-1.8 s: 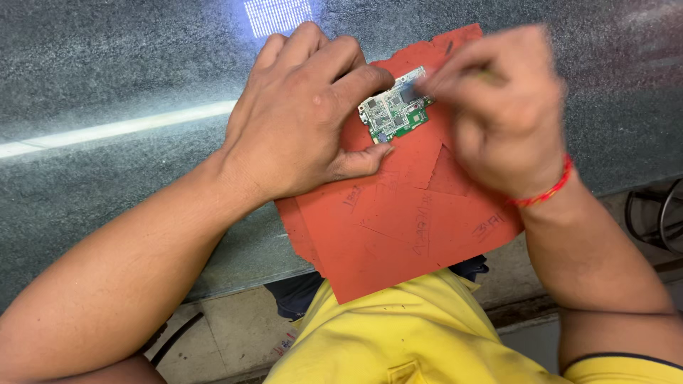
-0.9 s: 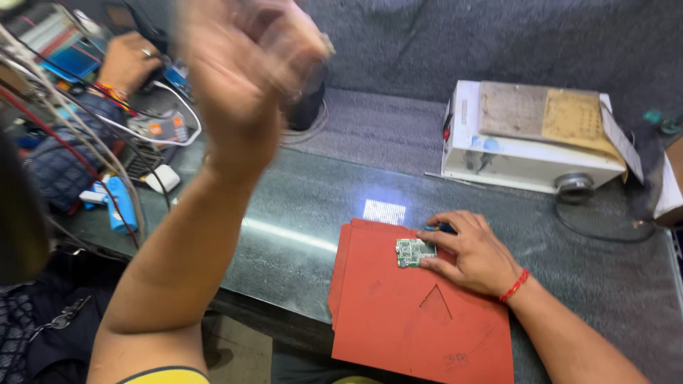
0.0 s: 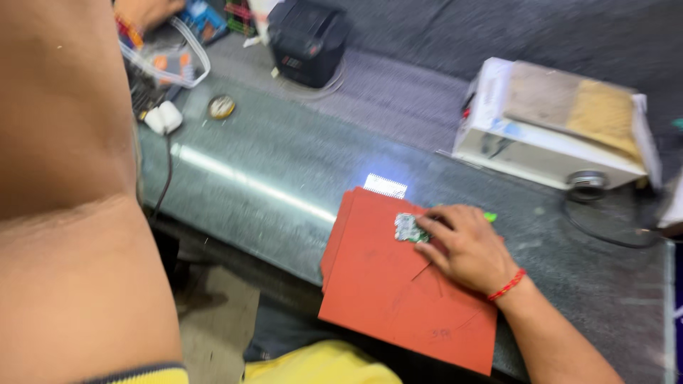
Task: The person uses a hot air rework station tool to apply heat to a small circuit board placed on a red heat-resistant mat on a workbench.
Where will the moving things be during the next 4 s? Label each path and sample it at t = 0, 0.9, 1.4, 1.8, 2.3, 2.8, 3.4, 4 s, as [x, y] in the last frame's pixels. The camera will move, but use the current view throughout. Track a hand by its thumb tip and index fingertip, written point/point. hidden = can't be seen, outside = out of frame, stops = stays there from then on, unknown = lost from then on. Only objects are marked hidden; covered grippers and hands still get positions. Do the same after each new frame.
black hot air gun handpiece: hidden [390, 204] [392, 217] [316, 169] [343, 180] [348, 178] [372, 208] [346, 189]
small green circuit board: [412, 228] [409, 229] [409, 229] [409, 229] [403, 231] [406, 242] stops
left hand: [283, 104]/[274, 83] [336, 194]/[345, 193] [417, 223]/[411, 206] [316, 147]/[337, 169] [352, 172]/[356, 182] [356, 172]/[363, 181] [391, 222]/[399, 205] [377, 202]/[387, 200]
right hand: [420, 249]/[419, 223] [424, 243]/[483, 211] [444, 257]/[466, 192] [418, 245]/[423, 205] [411, 251]/[413, 203] [416, 263]/[424, 209] [413, 245]/[423, 227] [418, 263]/[426, 230]

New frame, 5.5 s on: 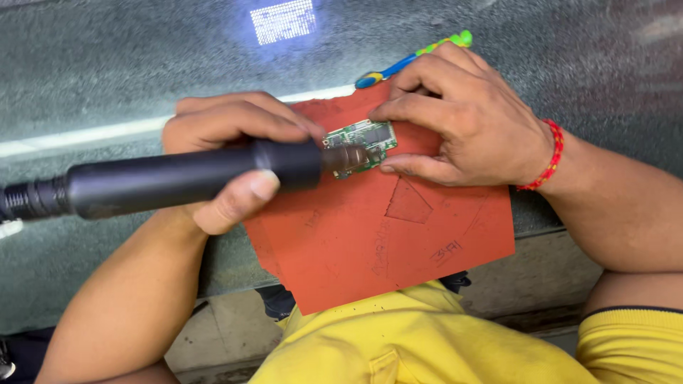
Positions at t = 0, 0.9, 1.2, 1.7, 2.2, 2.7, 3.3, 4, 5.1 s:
black hot air gun handpiece: [208, 176] [207, 175] [203, 167] [241, 228] [241, 278] [280, 265] [262, 268] [246, 225] [264, 259]
small green circuit board: [361, 146] [368, 137] [366, 131] [377, 118] [371, 145] [377, 148] [374, 152] [375, 153] [366, 152]
left hand: [269, 178]/[295, 132] [277, 180]/[296, 133] [264, 168]/[290, 129] [309, 219]/[309, 152] [283, 253]/[270, 194] [325, 251]/[296, 199] [300, 245]/[279, 198] [285, 218]/[263, 180] [305, 249]/[273, 200]
right hand: [392, 167]/[381, 115] [399, 166]/[392, 112] [399, 159]/[391, 107] [403, 149]/[399, 98] [404, 169]/[399, 118] [408, 168]/[400, 117] [406, 172]/[400, 126] [405, 166]/[392, 124] [401, 173]/[392, 125]

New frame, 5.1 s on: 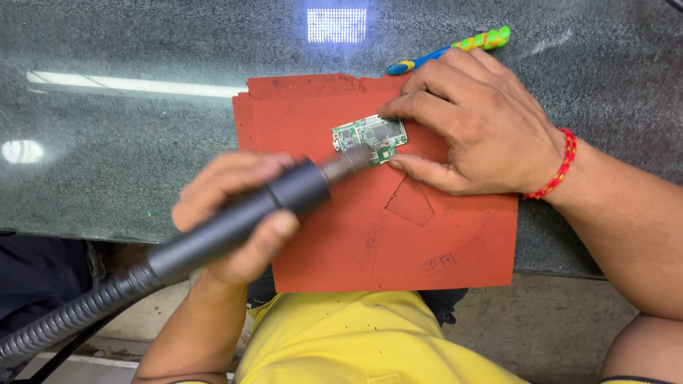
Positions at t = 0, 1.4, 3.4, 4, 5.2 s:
black hot air gun handpiece: [251, 215] [245, 186] [252, 213] [263, 210] [256, 205]
left hand: [291, 214]/[271, 164] [299, 207]/[272, 157] [276, 204]/[255, 161] [304, 208]/[278, 160] [302, 212]/[278, 161]
right hand: [399, 164]/[396, 114] [402, 147]/[402, 112] [401, 150]/[406, 110] [400, 154]/[394, 107] [398, 162]/[400, 106]

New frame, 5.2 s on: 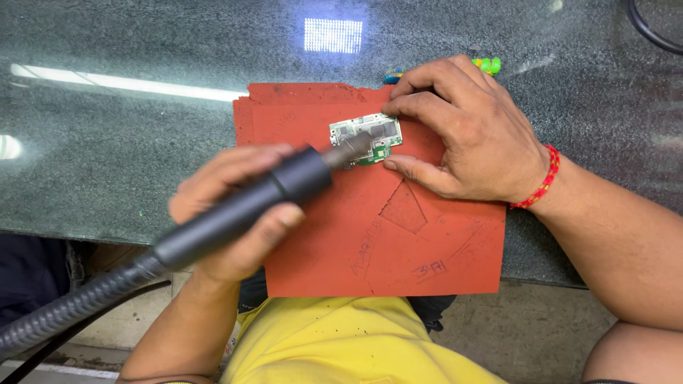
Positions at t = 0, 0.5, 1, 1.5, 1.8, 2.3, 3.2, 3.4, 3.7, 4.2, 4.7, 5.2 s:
black hot air gun handpiece: [254, 203] [257, 177] [258, 190] [246, 193] [253, 191] [250, 192] [245, 207] [233, 199] [230, 194] [244, 208] [245, 209] [250, 220]
small green circuit board: [365, 139] [378, 140] [370, 150] [373, 130] [373, 134] [377, 154] [377, 154] [377, 154] [372, 151] [370, 150] [375, 139] [378, 143]
left hand: [300, 210]/[276, 159] [297, 196]/[277, 150] [303, 207]/[281, 155] [288, 200]/[264, 153] [302, 203]/[279, 161] [293, 200]/[274, 156] [287, 208]/[262, 165] [277, 205]/[258, 162] [284, 203]/[263, 160] [293, 214]/[271, 166] [290, 205]/[266, 161] [290, 211]/[272, 167]
right hand: [392, 164]/[395, 110] [402, 162]/[404, 113] [395, 166]/[395, 120] [396, 152]/[397, 103] [394, 163]/[389, 109] [407, 193]/[405, 152] [438, 243]/[452, 202] [420, 193]/[431, 145] [398, 171]/[397, 120] [397, 169]/[393, 119] [408, 159]/[400, 110] [402, 166]/[396, 118]

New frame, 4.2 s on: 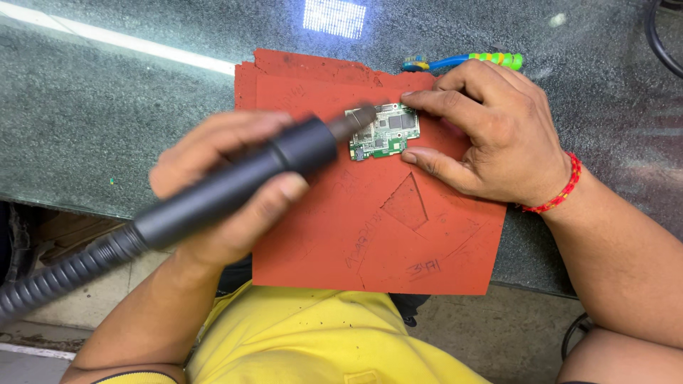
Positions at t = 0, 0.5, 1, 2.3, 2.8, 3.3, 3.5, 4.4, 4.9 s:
black hot air gun handpiece: [248, 177] [248, 178] [252, 192] [257, 198] [262, 188] [264, 180] [268, 183] [272, 173] [265, 159]
small green circuit board: [383, 130] [389, 120] [392, 124] [396, 124] [388, 138] stops
left hand: [301, 189]/[281, 134] [299, 179]/[275, 128] [298, 186]/[280, 136] [297, 192]/[277, 140] [312, 199]/[289, 139] [318, 199]/[296, 137] [317, 199]/[295, 138] [317, 196]/[289, 135] [317, 192]/[286, 131]
right hand: [405, 155]/[409, 101] [416, 145]/[418, 92] [409, 152]/[412, 101] [415, 153]/[420, 103] [405, 157]/[416, 102] [411, 163]/[415, 108] [411, 162]/[415, 106] stops

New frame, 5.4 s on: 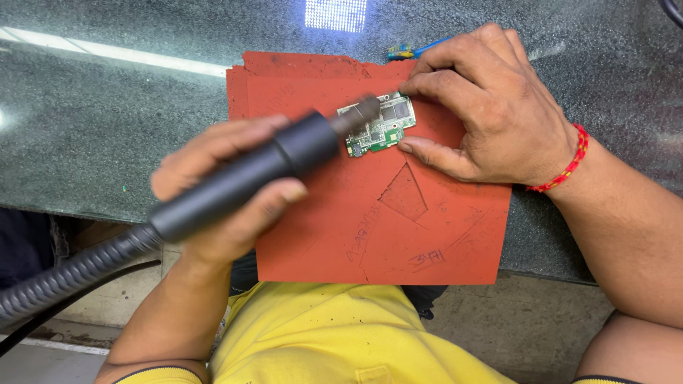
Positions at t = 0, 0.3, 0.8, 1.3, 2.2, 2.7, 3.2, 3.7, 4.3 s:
black hot air gun handpiece: [258, 172] [249, 186] [212, 19] [221, 112] [206, 115] [189, 117] [206, 134] [205, 106] [204, 119]
small green circuit board: [377, 124] [375, 112] [379, 110] [373, 114] [378, 120] [376, 118] [375, 123] [376, 120] [378, 126]
left hand: [303, 190]/[271, 132] [292, 193]/[275, 134] [264, 32]/outside [265, 110]/[285, 73] [273, 125]/[281, 90] [260, 116]/[266, 84] [275, 134]/[278, 101] [279, 113]/[272, 85] [284, 123]/[282, 81]
right hand: [408, 146]/[410, 90] [406, 143]/[415, 88] [406, 136]/[424, 80] [401, 146]/[406, 89] [406, 150]/[403, 98] [400, 148]/[407, 98] [401, 151]/[408, 98] [402, 149]/[411, 98] [404, 155]/[405, 104]

